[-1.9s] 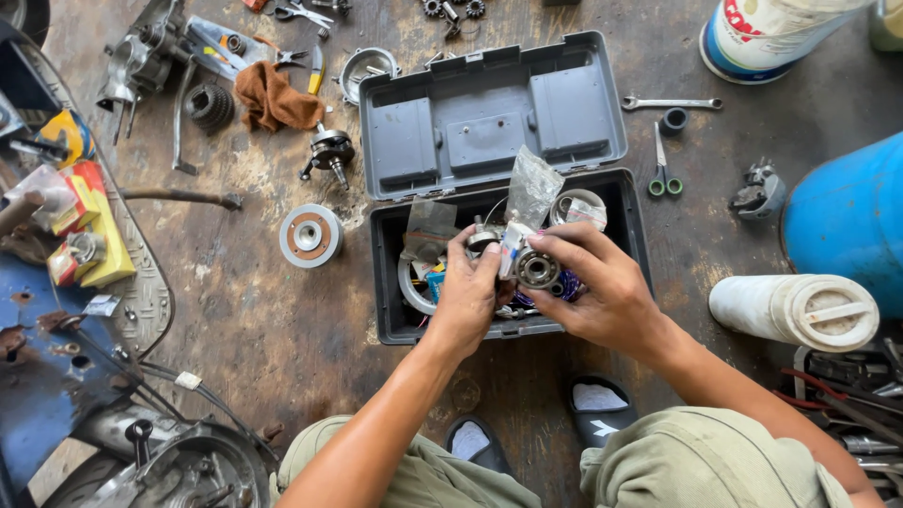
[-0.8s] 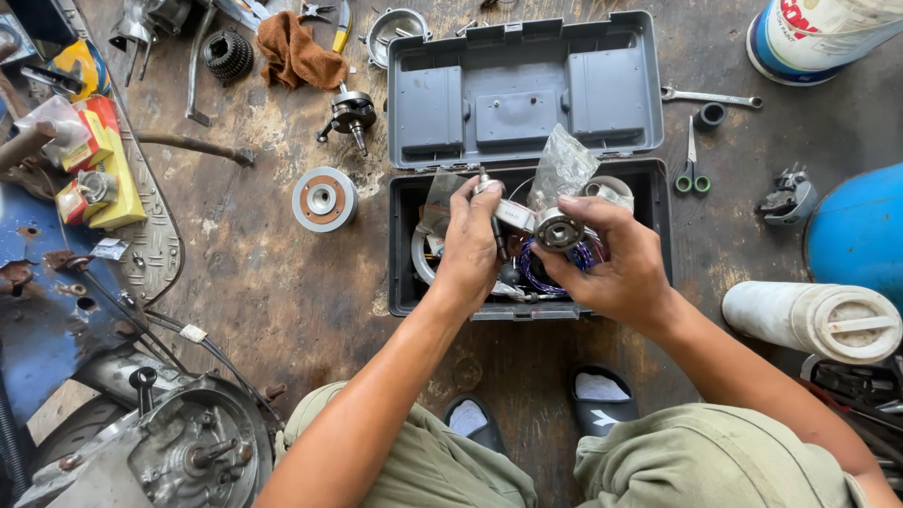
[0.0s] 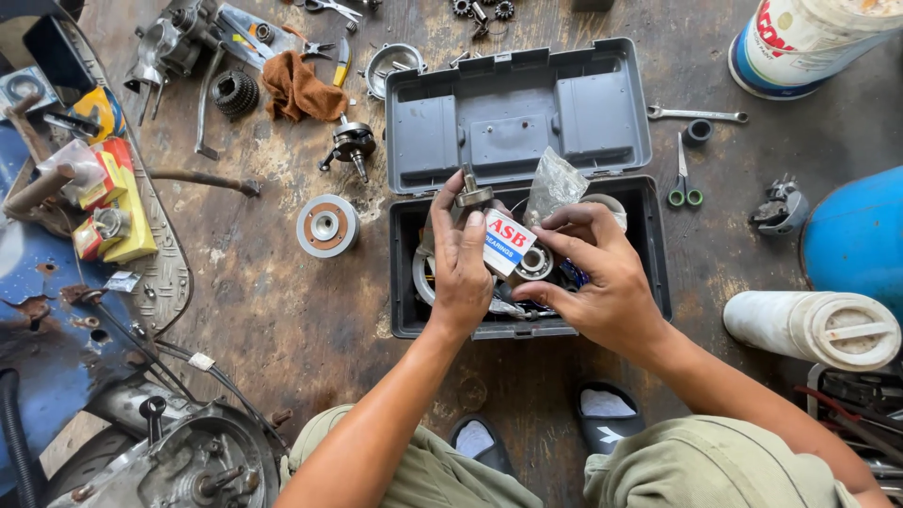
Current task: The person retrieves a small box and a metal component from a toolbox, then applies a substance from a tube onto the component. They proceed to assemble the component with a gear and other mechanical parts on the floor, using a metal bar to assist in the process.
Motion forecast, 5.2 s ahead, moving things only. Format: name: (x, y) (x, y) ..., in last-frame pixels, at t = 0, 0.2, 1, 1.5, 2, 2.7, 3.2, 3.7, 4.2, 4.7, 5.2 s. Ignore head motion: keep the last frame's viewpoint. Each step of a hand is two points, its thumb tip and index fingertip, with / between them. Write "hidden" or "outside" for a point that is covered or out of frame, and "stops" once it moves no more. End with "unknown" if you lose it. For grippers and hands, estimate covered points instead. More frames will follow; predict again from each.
small white, red and blue ASB bearing box: (504, 241) (509, 246) (514, 250) (514, 223) (476, 263) hidden hidden (448, 273) stops
metal shaft with bearing: (473, 200) (484, 207) (482, 211) (471, 198) (402, 198) (548, 221) (508, 234) (530, 262) (511, 264) (524, 272) (555, 266)
small clear plastic pouch: hidden hidden hidden hidden hidden hidden hidden (662, 222) (539, 266) (539, 266) hidden
left hand: (476, 214)/(458, 170) (482, 225)/(467, 188) (486, 228)/(468, 194) (471, 202)/(458, 177) (393, 192)/(385, 177) (568, 246)/(557, 200) (503, 254)/(517, 213) (523, 280)/(536, 243) (509, 285)/(516, 248) (519, 290)/(528, 256) (546, 285)/(562, 249)
right hand: (514, 285)/(535, 224) (503, 288)/(535, 220) (529, 280)/(541, 245) (531, 253)/(544, 199) (483, 286)/(488, 264) (638, 263)/(638, 262) (611, 262)/(614, 262) (689, 245)/(670, 217) (613, 266)/(606, 254) (611, 271)/(611, 270) (648, 260)/(670, 243)

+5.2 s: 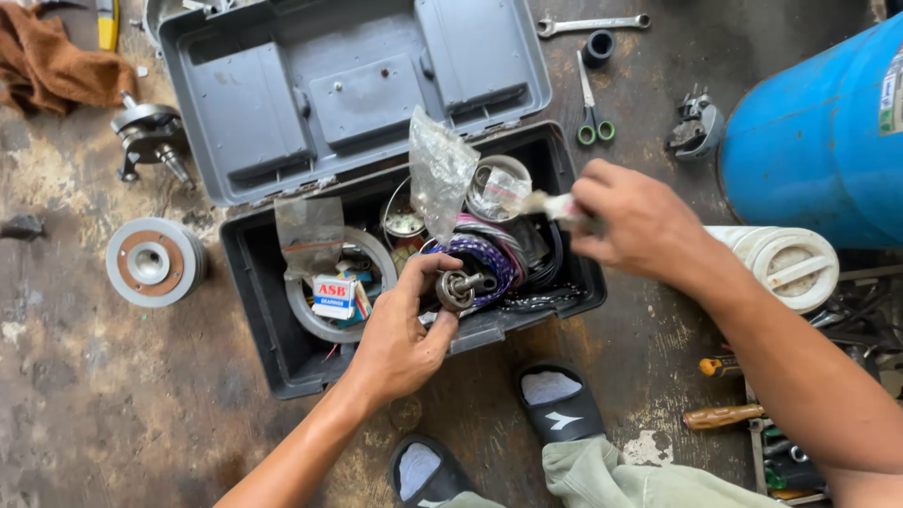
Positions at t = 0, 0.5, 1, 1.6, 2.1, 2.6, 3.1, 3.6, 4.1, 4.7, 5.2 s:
metal shaft with bearing: (457, 288) (523, 270) (505, 293) (494, 301) (483, 320) (478, 313) (486, 301) (460, 325) (467, 338) (463, 346) (435, 328)
yellowish plastic bearing bag: (547, 206) (627, 184) (602, 192) (529, 264) (522, 290) (551, 251) (555, 264) (529, 277) (529, 295) (523, 303) (507, 300)
small ball bearing with label: hidden (628, 197) (603, 202) hidden hidden hidden (544, 279) (519, 293) (513, 307) (504, 322) (490, 319)
coil of purple and pink wires: (484, 260) (478, 232) (478, 266) (472, 258) (460, 269) (451, 267) (473, 257) stops
left hand: (450, 316)/(460, 264) (508, 287)/(529, 246) (485, 308)/(502, 271) (480, 313)/(497, 281) (463, 335)/(484, 305) (458, 328)/(481, 296) (473, 313)/(497, 270) (455, 331)/(463, 293) (460, 337)/(472, 313) (454, 338)/(480, 320) (444, 338)/(445, 300)
right hand: (569, 239)/(590, 214) (626, 207)/(627, 163) (606, 210)/(605, 184) (542, 257)/(539, 246) (539, 279)/(524, 285) (558, 273)/(558, 275) (564, 279)/(540, 248) (544, 299)/(528, 251) (537, 323)/(538, 262) (521, 327)/(511, 281) (525, 308)/(520, 291)

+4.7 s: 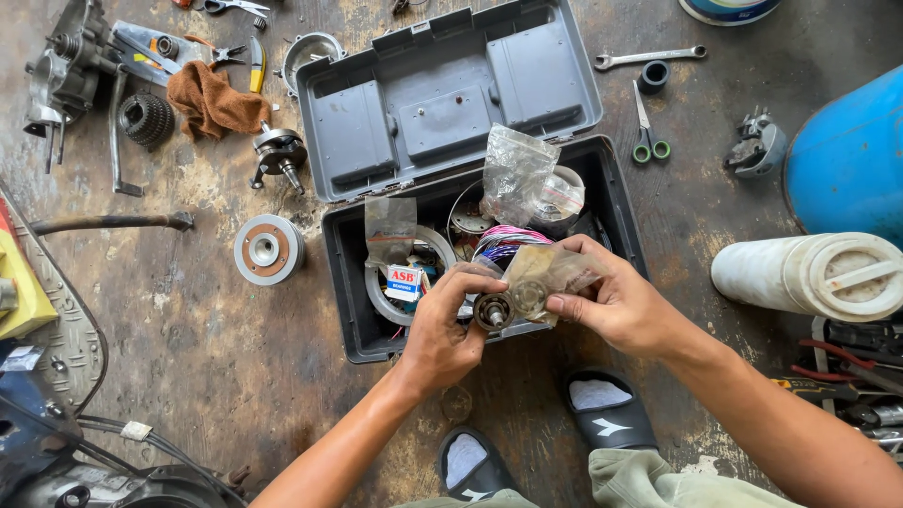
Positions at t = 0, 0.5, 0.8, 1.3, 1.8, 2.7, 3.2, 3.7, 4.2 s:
metal shaft with bearing: (492, 310) (471, 299) (456, 292) (456, 289) (456, 292) (445, 288) (453, 297) (472, 302) (473, 300)
yellowish plastic bearing bag: (546, 279) (535, 281) (523, 281) (510, 275) (501, 270) (492, 268) (498, 288) (511, 293) (513, 289)
small ball bearing with label: (529, 295) (519, 297) (517, 295) (499, 296) (497, 291) (497, 287) (508, 287) (549, 268) (536, 286)
left hand: (486, 308)/(506, 286) (479, 311)/(480, 274) (482, 304)/(470, 276) (504, 300)/(469, 277) (506, 292)/(465, 279) (500, 286)/(466, 275) (503, 296)/(465, 278) (503, 301)/(480, 284) (506, 300)/(482, 282)
right hand: (543, 299)/(537, 261) (550, 289)/(547, 274) (552, 278)/(559, 269) (537, 271)/(539, 246) (509, 286)/(513, 286) (517, 277)/(511, 271) (519, 281)/(516, 273) (574, 264)/(569, 258) (530, 316)/(550, 273)

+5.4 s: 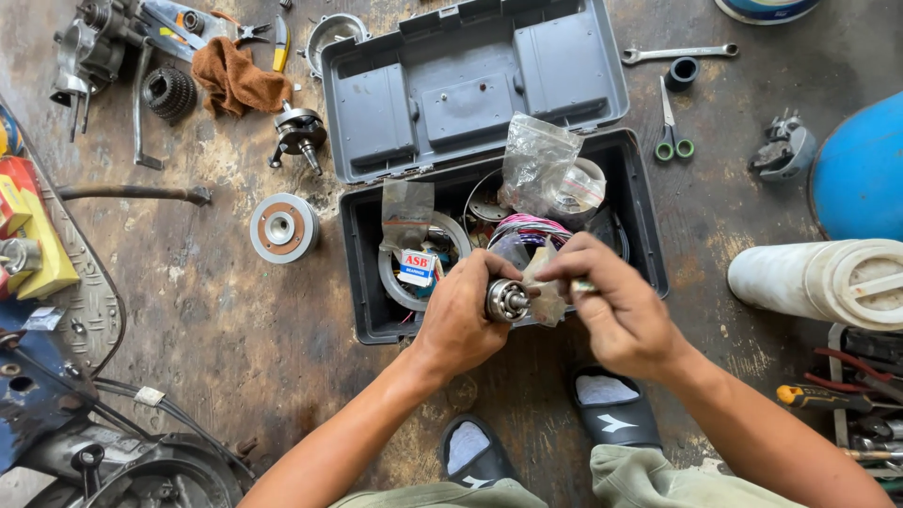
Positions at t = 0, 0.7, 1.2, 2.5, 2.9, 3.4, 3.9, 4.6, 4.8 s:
metal shaft with bearing: (508, 299) (515, 299) (515, 298) (472, 280) (478, 288) (476, 295) (469, 290) (485, 285) (486, 274)
yellowish plastic bearing bag: (543, 286) (512, 257) (509, 259) (514, 261) (524, 251) (511, 262) (506, 269) (520, 267) (529, 256)
small ball bearing with label: (583, 285) (566, 295) (565, 295) (546, 265) (563, 279) (554, 277) hidden hidden hidden
left hand: (508, 313)/(513, 275) (493, 303)/(500, 275) (489, 304)/(498, 276) (508, 281)/(489, 269) (506, 294)/(510, 273) (502, 313)/(503, 295) (519, 297)/(495, 264) (521, 296)/(508, 267) (527, 281)/(501, 264)
right hand: (574, 278)/(540, 277) (519, 323)/(516, 274) (517, 325)/(516, 275) (542, 282)/(546, 245) (529, 274)/(531, 242) (517, 273)/(523, 238) (509, 286)/(517, 292) (543, 285)/(524, 275) (536, 273)/(531, 255)

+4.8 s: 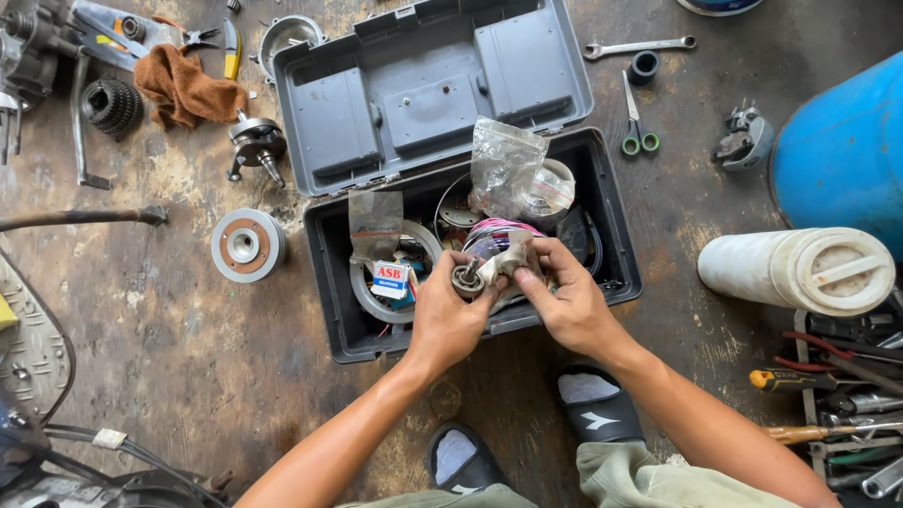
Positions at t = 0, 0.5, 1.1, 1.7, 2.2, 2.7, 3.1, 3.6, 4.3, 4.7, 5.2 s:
metal shaft with bearing: (467, 278) (458, 234) (426, 242) (406, 229) (363, 206) (377, 241) (416, 340) (468, 371) (473, 351) (487, 322) (485, 314)
yellowish plastic bearing bag: (509, 260) (567, 239) (568, 242) (583, 258) (583, 258) (583, 258) hidden hidden hidden hidden hidden
grey plastic toolbox with hinged lid: (451, 165) (451, 165) (451, 165) (464, 180) (458, 162) (471, 200) (473, 240) (475, 247) (487, 239) stops
left hand: (508, 283)/(481, 267) (505, 237)/(489, 187) (465, 241)/(447, 216) (426, 215)/(424, 206) (404, 185)/(386, 187) (431, 227)/(408, 224) (452, 352)/(438, 333) (484, 387)/(480, 372) (455, 374)/(469, 326) (486, 360)/(464, 294) (473, 342)/(465, 339)
right hand: (517, 275)/(511, 256) (579, 228)/(562, 218) (590, 239)/(572, 222) (593, 83)/(585, 69) (610, 71)/(613, 41) (619, 126)/(643, 84) (642, 302)/(674, 169) (604, 321)/(622, 232) (498, 358)/(485, 342) (515, 311)/(509, 297) (514, 299)/(497, 280)

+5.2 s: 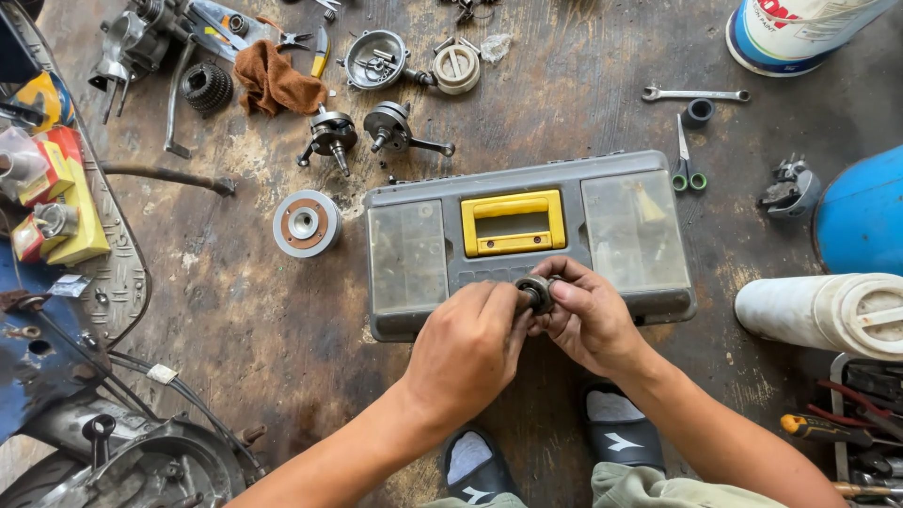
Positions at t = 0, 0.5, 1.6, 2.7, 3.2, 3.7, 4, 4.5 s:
left hand: (522, 313)/(517, 307) (509, 311)/(521, 266) unknown
right hand: (558, 288)/(542, 272) (556, 277)/(524, 275) unknown

